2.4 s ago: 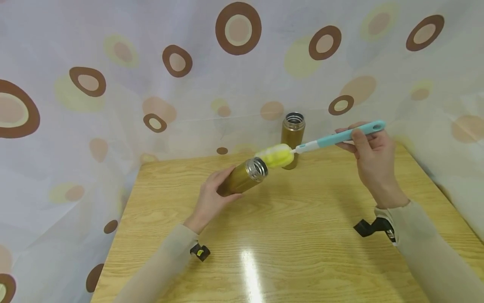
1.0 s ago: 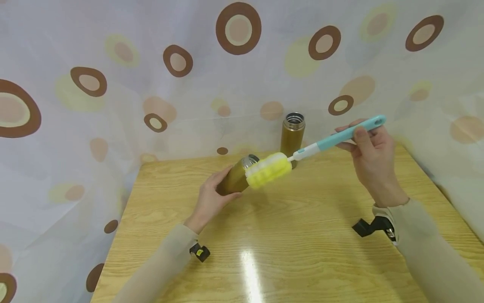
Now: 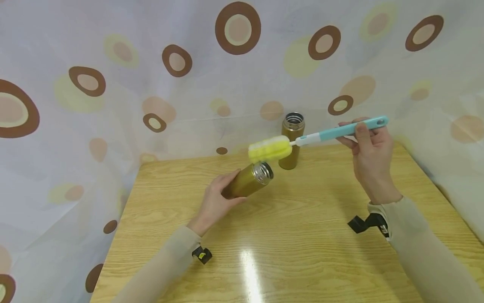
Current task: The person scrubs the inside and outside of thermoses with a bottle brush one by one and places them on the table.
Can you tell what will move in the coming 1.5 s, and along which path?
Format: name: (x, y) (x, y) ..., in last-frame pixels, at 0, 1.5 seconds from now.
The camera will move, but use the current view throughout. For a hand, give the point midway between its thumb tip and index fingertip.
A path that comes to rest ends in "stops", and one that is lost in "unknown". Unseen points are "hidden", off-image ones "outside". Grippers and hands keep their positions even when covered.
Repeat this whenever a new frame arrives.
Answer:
gold thermos: (247, 181) (235, 173)
left hand: (249, 183) (241, 173)

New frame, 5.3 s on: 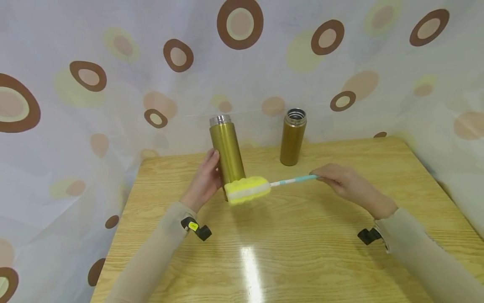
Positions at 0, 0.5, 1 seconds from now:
gold thermos: (228, 157) (240, 171) (241, 169)
yellow sponge bottle brush with blue handle: (286, 182) (293, 144) (291, 151)
left hand: (228, 149) (244, 160) (241, 160)
right hand: (318, 177) (325, 154) (322, 157)

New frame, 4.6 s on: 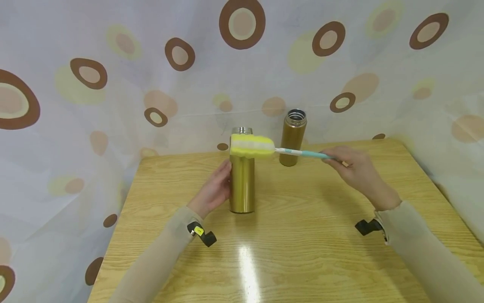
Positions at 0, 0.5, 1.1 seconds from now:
gold thermos: (242, 171) (237, 163) (235, 162)
yellow sponge bottle brush with blue handle: (292, 152) (288, 175) (287, 175)
right hand: (323, 159) (321, 175) (320, 172)

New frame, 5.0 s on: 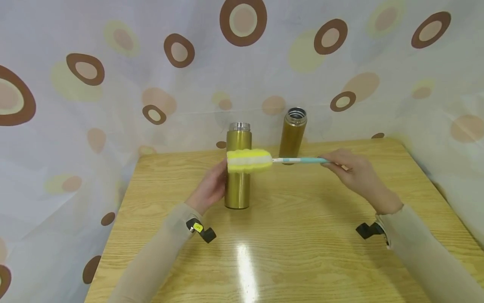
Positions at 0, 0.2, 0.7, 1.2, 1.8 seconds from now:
yellow sponge bottle brush with blue handle: (290, 160) (294, 147) (290, 155) (285, 182) (288, 166)
right hand: (324, 162) (328, 156) (320, 160) (318, 179) (322, 168)

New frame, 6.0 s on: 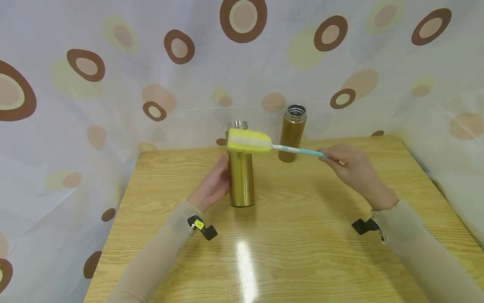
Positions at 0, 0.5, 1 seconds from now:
gold thermos: (240, 165) (229, 154) (235, 158)
yellow sponge bottle brush with blue handle: (289, 149) (285, 178) (287, 170)
left hand: (240, 153) (229, 147) (233, 150)
right hand: (320, 157) (316, 176) (322, 169)

